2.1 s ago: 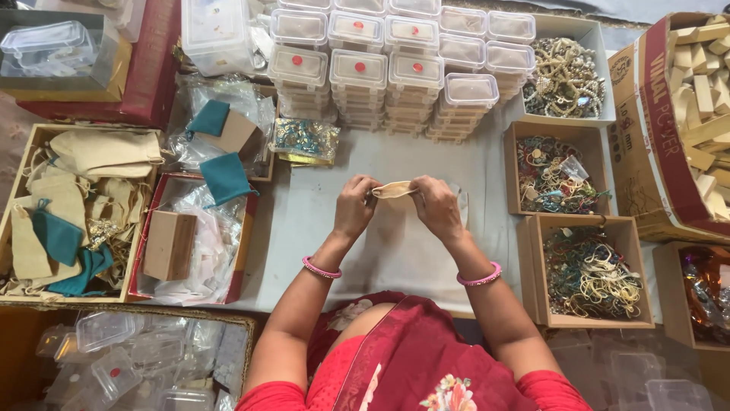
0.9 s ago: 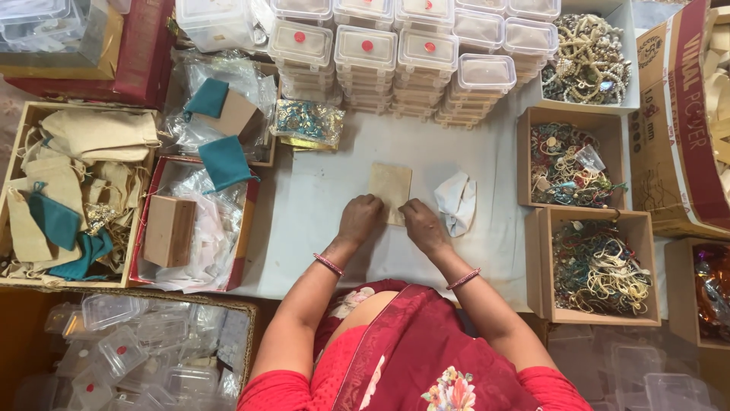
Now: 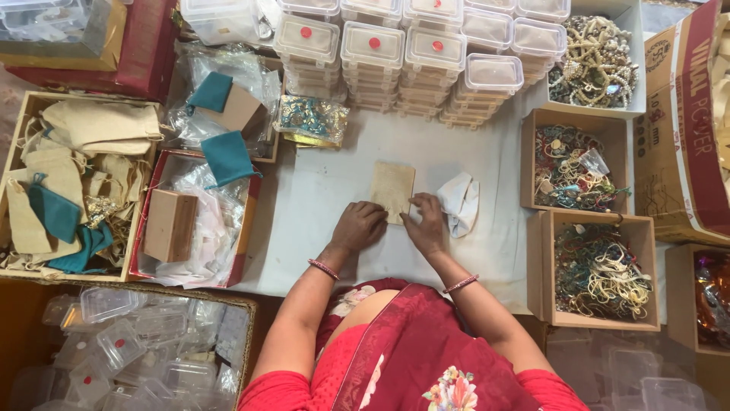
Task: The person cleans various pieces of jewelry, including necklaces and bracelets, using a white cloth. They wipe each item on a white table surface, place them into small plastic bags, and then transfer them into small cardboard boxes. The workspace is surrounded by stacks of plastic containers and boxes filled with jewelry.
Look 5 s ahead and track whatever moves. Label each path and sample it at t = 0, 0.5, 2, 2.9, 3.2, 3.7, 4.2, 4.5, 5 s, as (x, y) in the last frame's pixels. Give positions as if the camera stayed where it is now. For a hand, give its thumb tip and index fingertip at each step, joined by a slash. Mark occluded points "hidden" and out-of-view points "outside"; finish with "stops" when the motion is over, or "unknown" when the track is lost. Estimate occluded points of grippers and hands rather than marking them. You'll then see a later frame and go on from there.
beige fabric pouch: (392, 191) (393, 189) (394, 202) (389, 206) (402, 195) (389, 195) (369, 193) (380, 202) (383, 191)
white cleaning cloth: (460, 203) (460, 203) (461, 196) (400, 194) (381, 194) (406, 226) (371, 188) (391, 204) (400, 199)
left hand: (383, 224)/(385, 215) (382, 224)/(385, 214) (384, 196)/(379, 195) (379, 201)/(378, 196) (374, 198)/(378, 193) (379, 199)/(377, 195) (373, 222)/(376, 214) (364, 225)/(366, 216) (149, 274)/(124, 279)
right hand: (402, 214)/(408, 202) (402, 217)/(401, 212) (437, 197)/(445, 178) (403, 198)/(400, 180) (377, 222)/(378, 198) (415, 236)/(401, 232) (385, 212)/(372, 197) (412, 217)/(398, 205) (423, 211)/(409, 196)

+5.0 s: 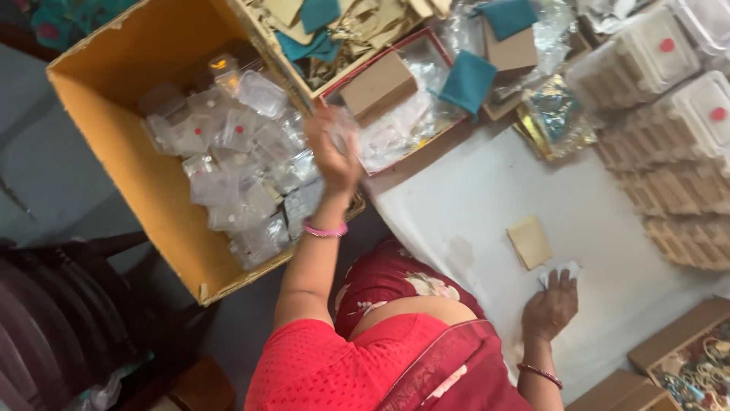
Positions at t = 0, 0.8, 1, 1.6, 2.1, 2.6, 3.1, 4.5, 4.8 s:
beige fabric pouch: (529, 242) (529, 242) (529, 242) (525, 241) (592, 285) (605, 298) stops
white cleaning cloth: (560, 274) (553, 271) (557, 269) (633, 348) (633, 348) (633, 348) (640, 353) (577, 255) (571, 231)
clear plastic box with red dot: hidden hidden hidden (442, 130) (525, 236) (531, 243) (541, 260) (539, 256) (537, 249)
left hand: (352, 129)/(335, 114) (326, 213)/(308, 222) (329, 226)/(315, 221) (434, 146)/(434, 104) (519, 247)/(522, 197) (521, 254)/(532, 214) (510, 271)/(547, 227) (517, 267)/(540, 219) (515, 270)/(539, 216)
right hand: (546, 292)/(552, 271) (544, 289)/(550, 268) (547, 287)/(553, 267) (503, 261)/(520, 240) (577, 301)/(583, 276) (545, 270)/(552, 263) (586, 319)/(621, 326) (564, 259)/(558, 244) (549, 243)/(549, 222)

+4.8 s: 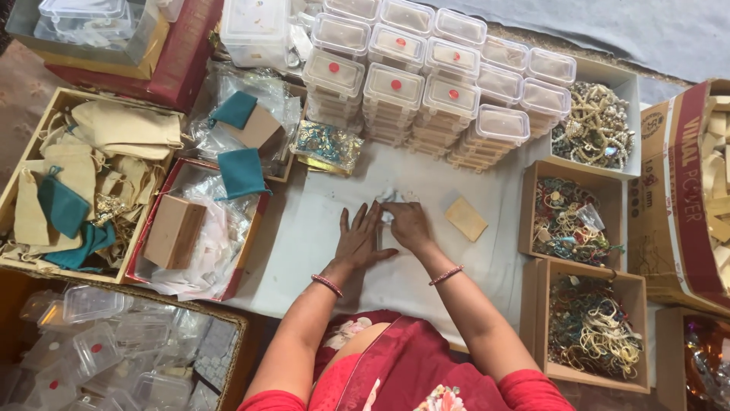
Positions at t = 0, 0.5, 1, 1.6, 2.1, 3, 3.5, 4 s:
white cleaning cloth: (389, 203) (391, 228) (392, 232) (391, 234) (417, 232) (409, 198) (391, 223) (428, 239)
right hand: (398, 217)/(385, 204) (393, 246)/(381, 240) (400, 244)/(392, 234) (399, 248)/(396, 246) (394, 246)/(400, 239) (398, 218)/(398, 200) (399, 241)/(384, 232) (400, 246)/(405, 243)

